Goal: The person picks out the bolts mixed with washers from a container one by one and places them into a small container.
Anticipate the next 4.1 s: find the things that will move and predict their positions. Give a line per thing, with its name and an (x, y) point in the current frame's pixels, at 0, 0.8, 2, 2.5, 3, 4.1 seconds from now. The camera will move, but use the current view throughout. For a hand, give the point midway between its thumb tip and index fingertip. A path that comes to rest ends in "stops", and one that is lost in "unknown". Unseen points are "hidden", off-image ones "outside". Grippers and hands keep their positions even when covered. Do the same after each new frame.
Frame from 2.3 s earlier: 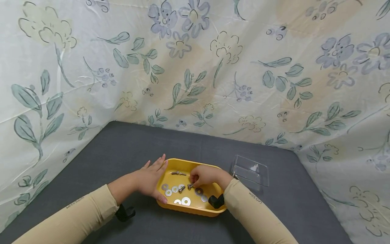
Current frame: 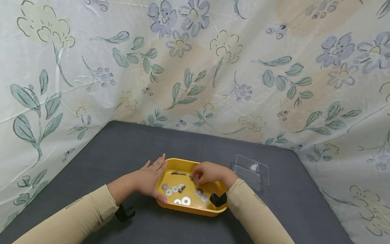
silver bolt: (194, 179) (198, 167) (241, 159) (235, 176) stops
right hand: (196, 182) (199, 171) (242, 161) (250, 163) (251, 163) (241, 158)

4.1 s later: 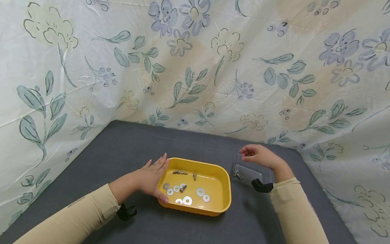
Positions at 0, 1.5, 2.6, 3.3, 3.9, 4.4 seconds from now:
right hand: (242, 157) (197, 167) (184, 188) (187, 188) (188, 184) (189, 184)

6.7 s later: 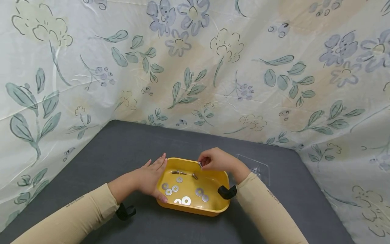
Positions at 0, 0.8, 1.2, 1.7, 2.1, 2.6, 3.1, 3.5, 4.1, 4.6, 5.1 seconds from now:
silver bolt: (200, 164) (227, 156) (238, 160) (246, 162) (247, 161) (241, 179) stops
right hand: (201, 167) (228, 159) (239, 162) (248, 164) (248, 163) (248, 162) (246, 164) (240, 163) (216, 164) (203, 165) (198, 168)

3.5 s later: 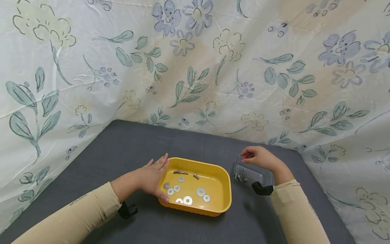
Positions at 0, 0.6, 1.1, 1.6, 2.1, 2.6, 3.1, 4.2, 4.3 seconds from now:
left hand: (171, 180) (171, 179) (174, 177) (178, 174) unknown
right hand: (243, 160) (220, 161) (207, 162) (202, 165) (199, 173) (200, 177) (201, 180) stops

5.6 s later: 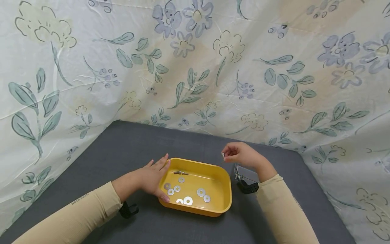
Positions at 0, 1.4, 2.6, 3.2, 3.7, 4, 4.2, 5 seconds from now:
silver bolt: (224, 156) (257, 156) (241, 164) stops
right hand: (224, 159) (257, 157) (259, 159) (258, 157) (246, 156) (234, 157) (225, 157) (196, 168)

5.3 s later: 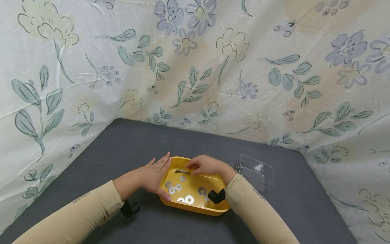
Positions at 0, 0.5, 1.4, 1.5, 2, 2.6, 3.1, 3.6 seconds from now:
right hand: (189, 172) (186, 177) stops

